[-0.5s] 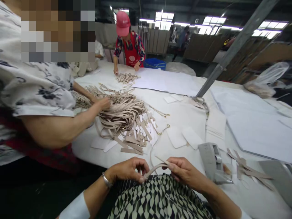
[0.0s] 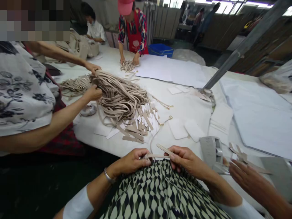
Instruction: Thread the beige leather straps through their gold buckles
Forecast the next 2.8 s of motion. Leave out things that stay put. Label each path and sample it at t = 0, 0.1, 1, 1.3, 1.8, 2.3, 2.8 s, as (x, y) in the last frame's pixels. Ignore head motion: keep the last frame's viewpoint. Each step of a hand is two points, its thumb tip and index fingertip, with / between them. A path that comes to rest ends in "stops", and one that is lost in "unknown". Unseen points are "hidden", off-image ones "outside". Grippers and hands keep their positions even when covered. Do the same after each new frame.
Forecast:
beige leather strap with gold buckle: (156, 156) (158, 158) (175, 160) (170, 162) (167, 162) stops
left hand: (150, 164)/(151, 163) (151, 161)/(152, 160) (174, 164)/(174, 161) (170, 168)/(172, 164) (168, 167)/(170, 165) (168, 166)/(170, 160) (168, 167)/(165, 163)
right hand: (170, 155)/(166, 158) (171, 156)/(168, 161) (180, 159)/(186, 167) (174, 161)/(183, 167) (170, 161)/(177, 167) (172, 163)/(177, 169) (170, 162)/(176, 168)

